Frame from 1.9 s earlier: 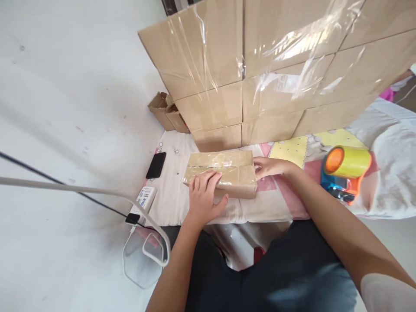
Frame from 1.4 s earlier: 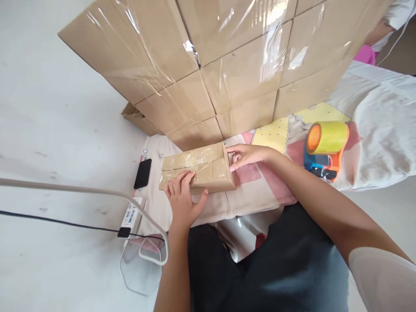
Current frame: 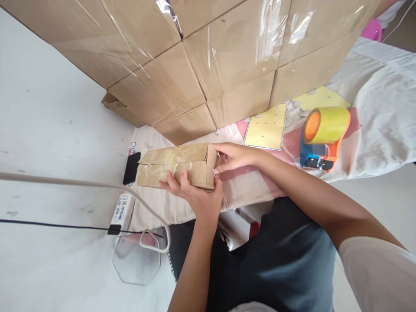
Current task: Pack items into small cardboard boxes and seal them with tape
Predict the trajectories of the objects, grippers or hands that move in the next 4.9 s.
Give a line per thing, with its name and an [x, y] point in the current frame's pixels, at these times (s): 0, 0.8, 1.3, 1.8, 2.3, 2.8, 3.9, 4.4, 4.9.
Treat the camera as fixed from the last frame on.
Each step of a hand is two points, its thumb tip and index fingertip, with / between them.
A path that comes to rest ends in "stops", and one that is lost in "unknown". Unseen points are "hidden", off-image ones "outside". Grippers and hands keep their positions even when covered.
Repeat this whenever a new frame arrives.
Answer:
small taped cardboard box: [177, 166] [175, 166] [175, 166] [177, 166] [177, 165] [177, 163] [174, 168] [179, 171] [189, 151]
left hand: [215, 176]/[187, 168] [214, 179]/[192, 171] [215, 178]/[191, 171] [215, 178]/[192, 172] [214, 177]/[192, 172] [213, 178]/[192, 170] [216, 182]/[188, 172] [209, 189]/[187, 171] [168, 183]/[173, 181]
right hand: [214, 175]/[207, 161] [212, 171]/[207, 160] [214, 173]/[206, 160] [214, 174]/[209, 162] [215, 176]/[204, 159] [211, 174]/[208, 159] [220, 185]/[212, 149] [216, 188]/[210, 145] [220, 162]/[229, 122]

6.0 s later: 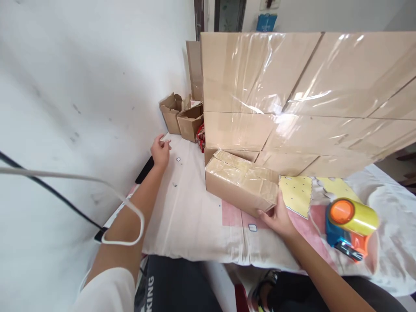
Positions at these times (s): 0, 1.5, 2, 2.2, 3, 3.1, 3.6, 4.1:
small white sticker label with blue border: [165, 139] [167, 159] [242, 200] [297, 230] [339, 243] [335, 249] [352, 259] [381, 282]
left hand: [167, 142]/[166, 139] [175, 150]/[169, 151] [220, 185]/[215, 193] [300, 236]/[290, 229] [321, 242]/[314, 226] [330, 249]/[321, 241] [355, 263]/[338, 263] [365, 277]/[373, 273]
right hand: [256, 208]/[272, 181] [282, 227]/[291, 194] [295, 234]/[284, 229] [315, 251]/[305, 239] [346, 254]/[345, 257] [342, 257]/[345, 260] [360, 272]/[371, 271] [389, 283]/[401, 290]

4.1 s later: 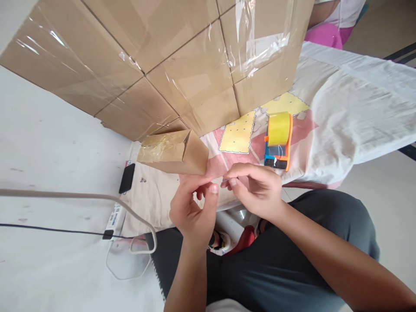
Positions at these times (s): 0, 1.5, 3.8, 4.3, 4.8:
small white sticker label with blue border: [218, 181] [242, 186] [154, 234] [178, 248] [165, 224]
left hand: [212, 183]/[209, 178] [242, 193]/[246, 188] [155, 226]/[161, 224] [174, 242]/[177, 247] [166, 222]/[167, 225]
right hand: [230, 179]/[224, 181] [235, 188]/[235, 189] unknown

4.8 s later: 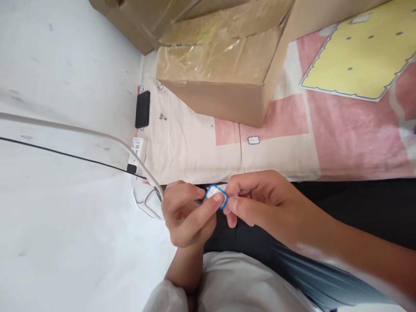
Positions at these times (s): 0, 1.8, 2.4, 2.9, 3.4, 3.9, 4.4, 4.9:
small white sticker label with blue border: [216, 197] [287, 271] [290, 266] [330, 276] [301, 251] [302, 259] [297, 245] [293, 237]
left hand: [214, 191]/[219, 197] [271, 253]/[290, 251] [278, 250]/[283, 246] unknown

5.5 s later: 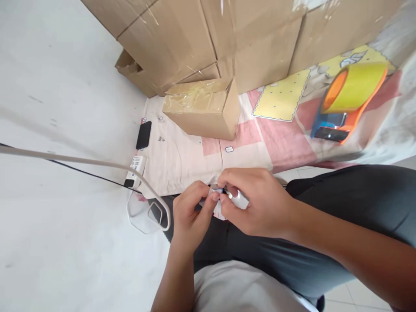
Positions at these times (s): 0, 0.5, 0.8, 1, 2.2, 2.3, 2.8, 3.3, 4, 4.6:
small white sticker label with blue border: [216, 190] [187, 167] [174, 138] [156, 128] [130, 132] [141, 130] [229, 140] [241, 102] [247, 103] [246, 103]
left hand: [216, 194]/[214, 206] [190, 170]/[189, 178] [170, 138]/[177, 149] [154, 128]/[165, 137] [134, 131]/[146, 132] [142, 132]/[161, 136] [226, 146]/[220, 152] [178, 128]/[173, 126] [180, 132]/[180, 131] [181, 131]/[179, 128]
right hand: [223, 196]/[228, 200] [194, 170]/[193, 176] [177, 137]/[179, 143] [146, 123]/[148, 128] [205, 217]/[213, 217] [198, 207]/[207, 207] [229, 145]/[226, 141] [243, 102]/[245, 109] [249, 104]/[245, 108] [246, 116]/[237, 109]

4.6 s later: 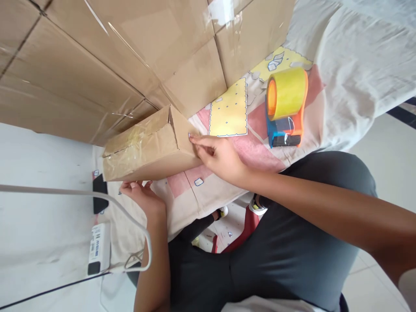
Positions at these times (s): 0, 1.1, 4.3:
small white sticker label with blue border: [191, 137] [197, 147] [197, 147]
left hand: [135, 183]/[133, 180] [132, 184]/[143, 175] [233, 166]/[238, 165]
right hand: [199, 148]/[186, 144] [212, 174]/[211, 180] [321, 25]/outside

